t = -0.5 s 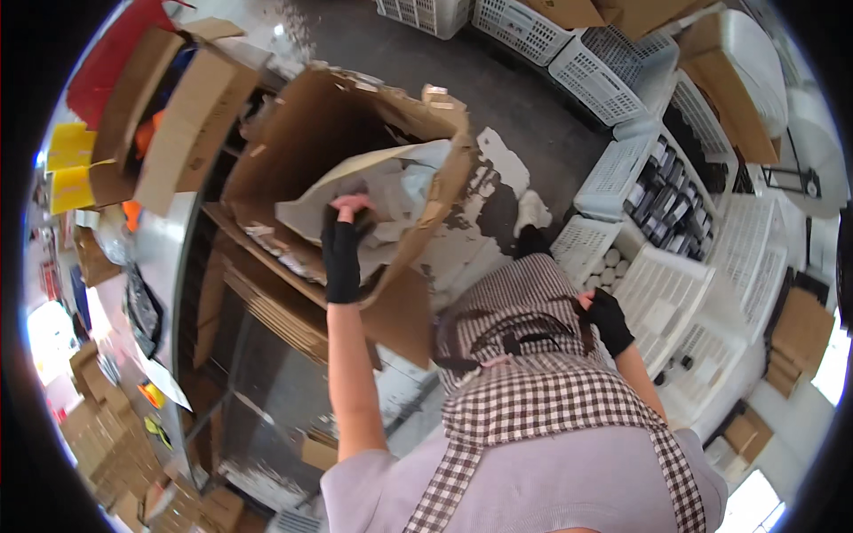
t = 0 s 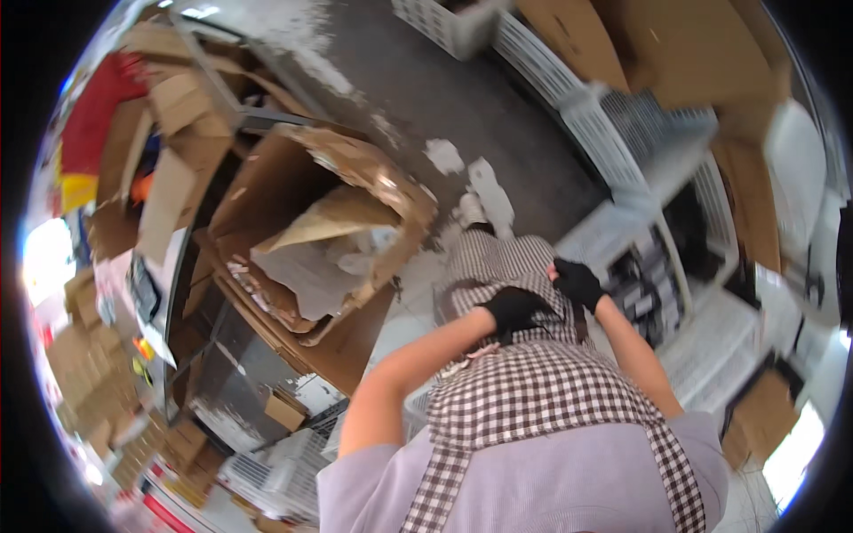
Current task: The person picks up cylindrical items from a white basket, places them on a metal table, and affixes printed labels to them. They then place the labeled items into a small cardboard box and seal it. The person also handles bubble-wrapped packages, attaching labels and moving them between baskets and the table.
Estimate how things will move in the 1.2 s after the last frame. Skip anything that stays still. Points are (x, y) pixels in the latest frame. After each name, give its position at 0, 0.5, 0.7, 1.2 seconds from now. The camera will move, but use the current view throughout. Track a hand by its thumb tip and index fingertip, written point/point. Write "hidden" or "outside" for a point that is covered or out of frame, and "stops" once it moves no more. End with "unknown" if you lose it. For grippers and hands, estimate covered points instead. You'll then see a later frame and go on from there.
left hand: (534, 320)/(546, 306) (481, 203)/(481, 201) (474, 157)/(481, 152) (357, 148)/(354, 148)
right hand: (551, 273)/(555, 271) (526, 168)/(529, 168) (511, 145)/(515, 142) (500, 79)/(496, 78)

